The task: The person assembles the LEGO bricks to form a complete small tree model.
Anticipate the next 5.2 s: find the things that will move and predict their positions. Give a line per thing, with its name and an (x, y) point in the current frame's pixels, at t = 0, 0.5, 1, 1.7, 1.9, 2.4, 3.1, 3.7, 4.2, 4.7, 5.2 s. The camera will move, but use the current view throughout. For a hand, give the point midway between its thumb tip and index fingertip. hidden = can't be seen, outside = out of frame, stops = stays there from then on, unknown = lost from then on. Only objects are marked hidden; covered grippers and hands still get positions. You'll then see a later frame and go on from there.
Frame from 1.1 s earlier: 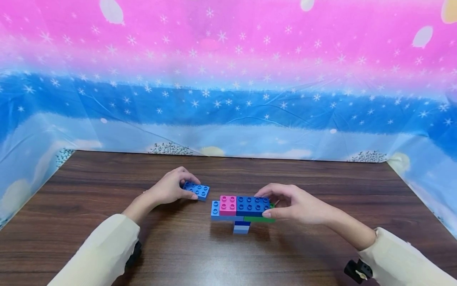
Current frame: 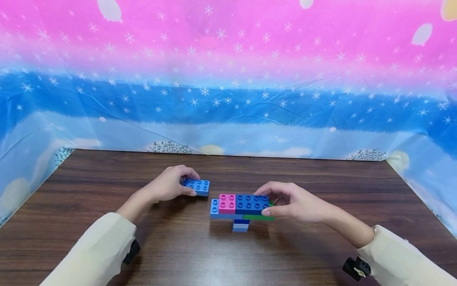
light blue 2x4 brick: (196, 187) (204, 177) (217, 184) (237, 195) (241, 197) (244, 198) stops
left hand: (196, 184) (202, 176) (214, 182) (234, 193) (237, 195) (242, 196) stops

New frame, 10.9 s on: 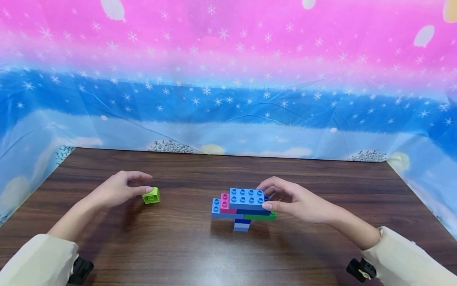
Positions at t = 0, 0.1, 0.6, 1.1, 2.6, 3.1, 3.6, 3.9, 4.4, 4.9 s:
lime green 2x2 brick: (151, 195) (151, 195) (153, 197) (169, 190) (248, 192) (249, 192) (249, 192) (249, 193) (249, 193) (246, 189)
left hand: (154, 182) (153, 184) (154, 194) (169, 188) (243, 190) (244, 191) (244, 190) (244, 190) (236, 195) (217, 201)

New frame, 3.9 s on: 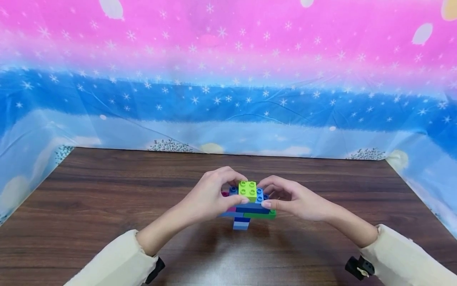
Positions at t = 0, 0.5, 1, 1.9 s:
light blue 2x4 brick: (248, 204) (247, 203) (245, 200) (247, 179)
lime green 2x2 brick: (248, 191) (247, 191) (245, 187) (246, 172)
multicolored LEGO tree model: (243, 211) (243, 212) (242, 208) (248, 198)
left hand: (243, 189) (235, 194) (217, 199) (222, 191)

